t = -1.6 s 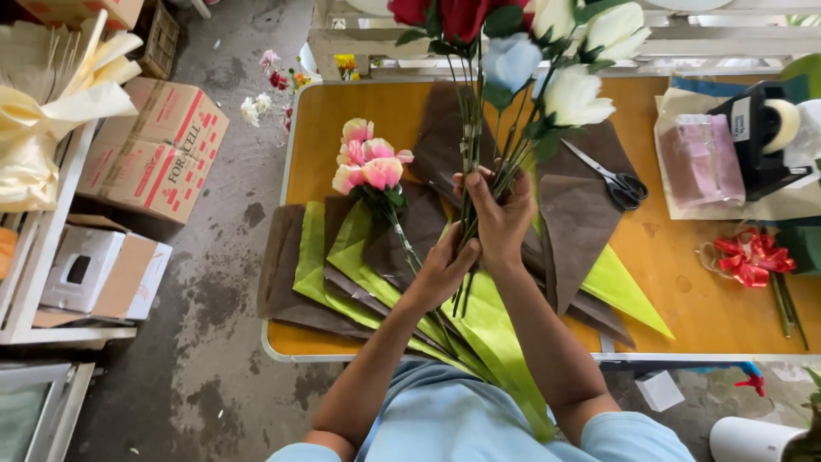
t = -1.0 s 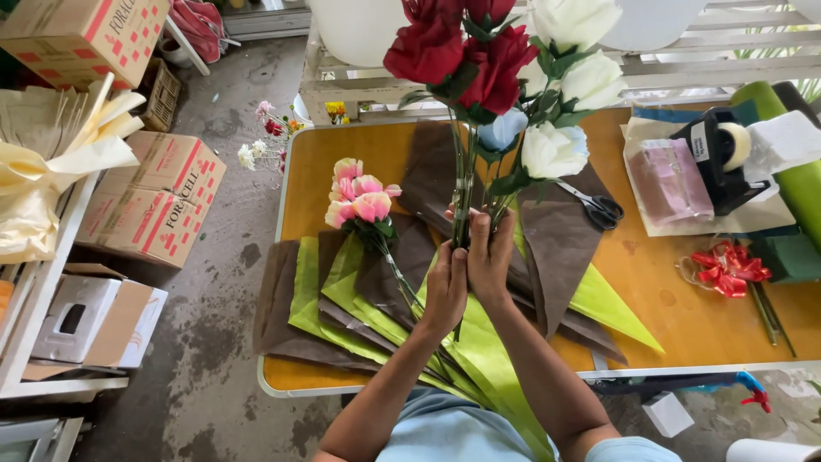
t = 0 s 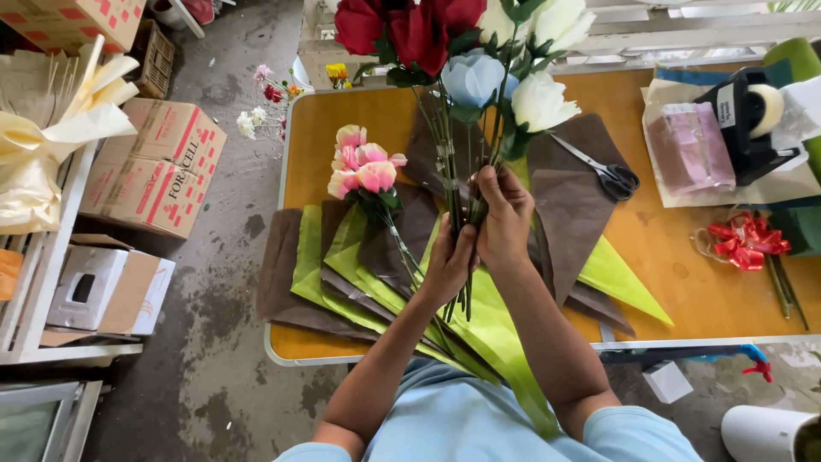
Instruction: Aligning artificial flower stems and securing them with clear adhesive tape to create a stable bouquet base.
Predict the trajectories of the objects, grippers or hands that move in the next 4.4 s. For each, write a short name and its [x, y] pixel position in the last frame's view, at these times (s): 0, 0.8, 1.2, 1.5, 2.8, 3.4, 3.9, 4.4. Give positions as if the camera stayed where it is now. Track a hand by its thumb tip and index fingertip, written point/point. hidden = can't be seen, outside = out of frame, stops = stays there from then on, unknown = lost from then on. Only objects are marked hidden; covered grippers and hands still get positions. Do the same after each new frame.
bouquet of red, white and blue artificial roses: [472, 103] [475, 105] [477, 100] [479, 95] [492, 52] [477, 56] [493, 62] [463, 61]
left hand: [467, 227]/[477, 221] [457, 227]/[466, 208] [467, 238]/[471, 223] [465, 235]/[475, 226] [472, 205]/[464, 212] [454, 216]/[450, 218] [457, 231]/[448, 234] [437, 216]/[425, 224]
right hand: [488, 168]/[477, 176] [493, 175]/[481, 170] [488, 181]/[476, 177] [495, 184]/[489, 182] [497, 150]/[482, 152] [617, 139]/[672, 111] outside outside

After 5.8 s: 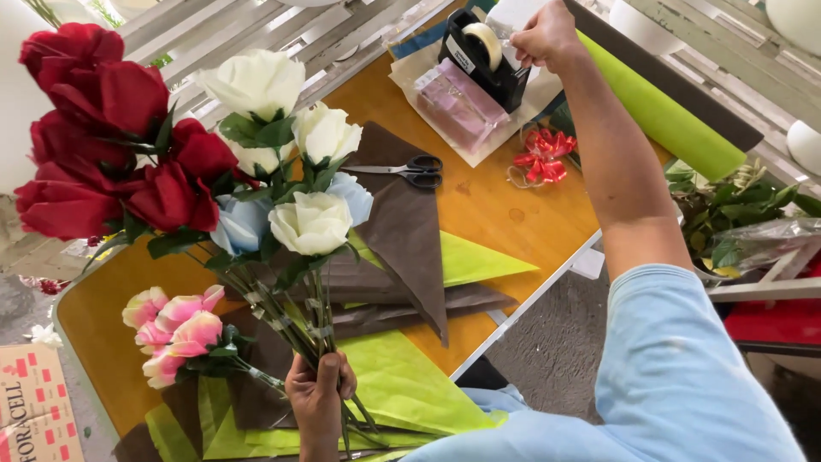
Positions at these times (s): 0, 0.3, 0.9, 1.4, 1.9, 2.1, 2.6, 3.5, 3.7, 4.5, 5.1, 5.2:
bouquet of red, white and blue artificial roses: [237, 218] [244, 216] [258, 212] [252, 198] [253, 191] [248, 206] [222, 223] [156, 268] [155, 267] [110, 295] [148, 267] [189, 269]
strip of clear adhesive tape: [505, 42] [514, 56] [531, 77] [528, 76] [310, 304] [262, 348] [241, 351] [226, 361] [222, 362] [217, 361] [240, 364] [251, 378]
left hand: [331, 353]/[335, 366] [333, 356]/[341, 372] [339, 353]/[348, 368] [346, 345]/[342, 367] [315, 315]/[318, 326] [310, 327]/[304, 337] [299, 331]/[281, 332] [248, 366]/[189, 356] [245, 370]/[187, 360] [220, 403]/[155, 390] [263, 404]/[208, 366] [278, 405]/[225, 363]
right hand: [513, 43]/[516, 54] [525, 65]/[534, 77] [533, 87]/[532, 84] [520, 85]/[529, 107] [329, 308]/[328, 312] [268, 349]/[267, 354] [235, 345]/[258, 351] [262, 359]/[198, 329] [262, 364]/[208, 333] [247, 348]/[240, 347] [250, 365]/[250, 364] [249, 380]/[256, 376]

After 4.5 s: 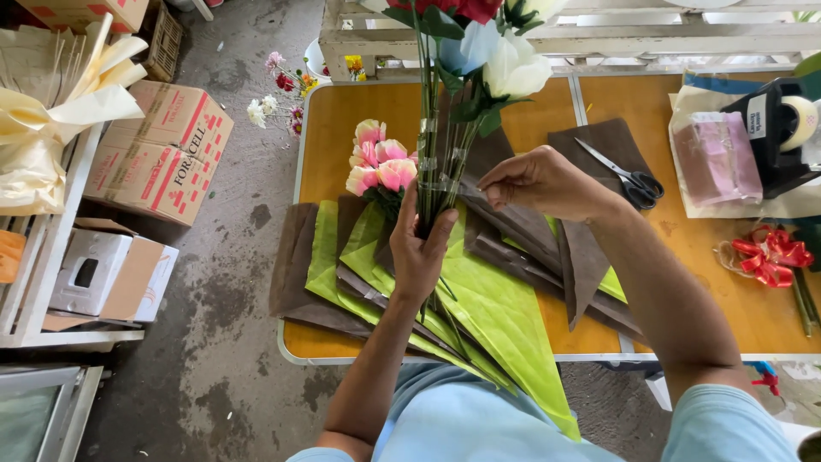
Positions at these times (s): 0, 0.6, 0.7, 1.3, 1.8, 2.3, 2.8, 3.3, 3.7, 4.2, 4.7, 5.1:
bouquet of red, white and blue artificial roses: [459, 87] [499, 86] [525, 106] [584, 120] [574, 123] [565, 132] [555, 131] [562, 136] [548, 142] [542, 141] [597, 131] [594, 124]
strip of clear adhesive tape: [459, 187] [479, 200] [488, 212] [511, 226] [513, 220] [506, 217] [499, 218] [503, 221] hidden hidden hidden hidden
left hand: [451, 214]/[413, 173] [477, 237]/[458, 185] [485, 246]/[468, 192] [511, 265]/[481, 202] [517, 254]/[487, 199] [510, 256]/[475, 202] [508, 255]/[472, 202] [507, 258]/[469, 203] [495, 293]/[456, 213] [483, 258]/[473, 242] [523, 255]/[521, 269] [511, 254]/[519, 268]
right hand: [489, 193]/[479, 191] [484, 206]/[487, 205] [484, 213]/[493, 214] [501, 226]/[486, 183] [534, 218]/[517, 200] [494, 216]/[483, 217] [522, 223]/[518, 227] [492, 227]/[488, 230] [482, 244]/[482, 231] [482, 237]/[482, 226] [526, 213]/[512, 210] [535, 209]/[512, 214]

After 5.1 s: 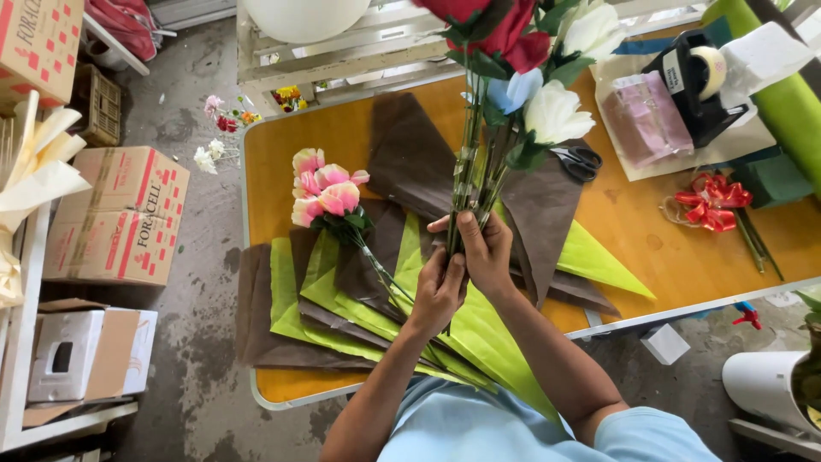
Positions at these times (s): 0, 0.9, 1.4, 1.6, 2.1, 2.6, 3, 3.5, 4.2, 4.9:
bouquet of red, white and blue artificial roses: [503, 115] [489, 86] [473, 79] [471, 86] [452, 91] [429, 106] [431, 116] [430, 92] [440, 90] [391, 96]
left hand: [458, 255]/[469, 267] [465, 256]/[464, 256] [445, 246]/[456, 243] [438, 246]/[453, 247] [432, 245]/[443, 234] [430, 243]/[438, 219] [434, 259]/[425, 216] [432, 252]/[438, 241] [432, 259]/[438, 245] [398, 150]/[386, 143]
right hand: [466, 208]/[447, 217] [501, 173]/[482, 188] [470, 166]/[463, 174] [465, 175]/[468, 185] [440, 178]/[455, 191] [431, 180]/[442, 186] [433, 181]/[436, 175] [420, 177]/[429, 168] [414, 191]/[433, 201] [385, 192]/[420, 193]

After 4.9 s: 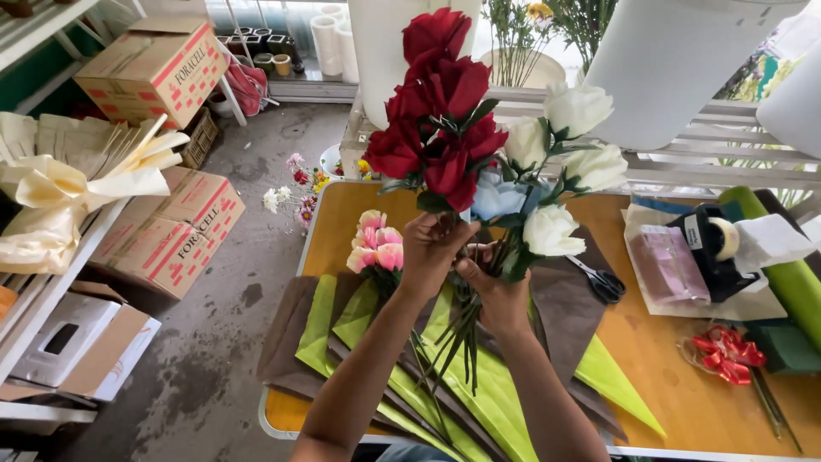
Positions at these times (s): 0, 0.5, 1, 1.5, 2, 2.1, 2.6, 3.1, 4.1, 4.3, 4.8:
bouquet of red, white and blue artificial roses: [485, 186] [464, 190] [470, 190] [481, 179] [486, 185] [491, 185] [485, 184] [492, 188] [487, 196] stops
left hand: [478, 225]/[470, 217] [448, 220]/[437, 238] [450, 216]/[445, 221] [458, 208]/[452, 211] [465, 216]/[456, 221] [463, 216]/[450, 230] [464, 215]/[460, 204] [452, 217]/[457, 220] [475, 222]/[465, 230] [461, 226]/[459, 222] [468, 221]/[457, 224]
right hand: [460, 254]/[486, 263] [450, 249]/[467, 260] [458, 248]/[475, 261] [451, 243]/[474, 255] [456, 245]/[474, 258] [458, 242]/[479, 258] [455, 241]/[471, 259] [463, 241]/[476, 253] [460, 241]/[481, 271] [466, 241]/[476, 253] [466, 241]/[474, 255]

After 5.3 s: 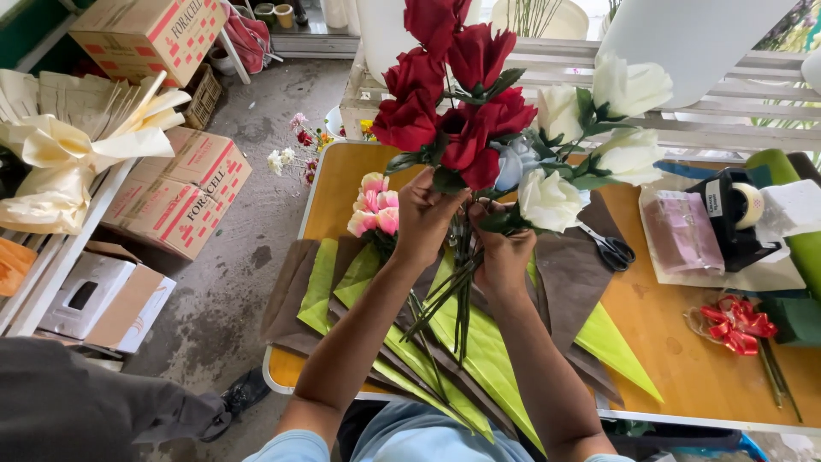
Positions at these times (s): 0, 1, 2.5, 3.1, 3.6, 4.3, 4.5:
bouquet of red, white and blue artificial roses: [500, 154] [519, 151] [505, 134] [477, 133] [485, 141] [482, 146] [474, 153]
left hand: [467, 190]/[460, 179] [478, 270]/[488, 257] [467, 274]/[466, 264] [471, 281]/[477, 272] [464, 271]/[469, 258] [451, 272]/[452, 260] [452, 273]/[452, 260]
right hand: [475, 203]/[484, 211] [513, 178]/[508, 179] [500, 199]/[493, 210] [490, 199]/[486, 212] [496, 201]/[489, 211] [494, 203]/[489, 223] [493, 205]/[494, 223]

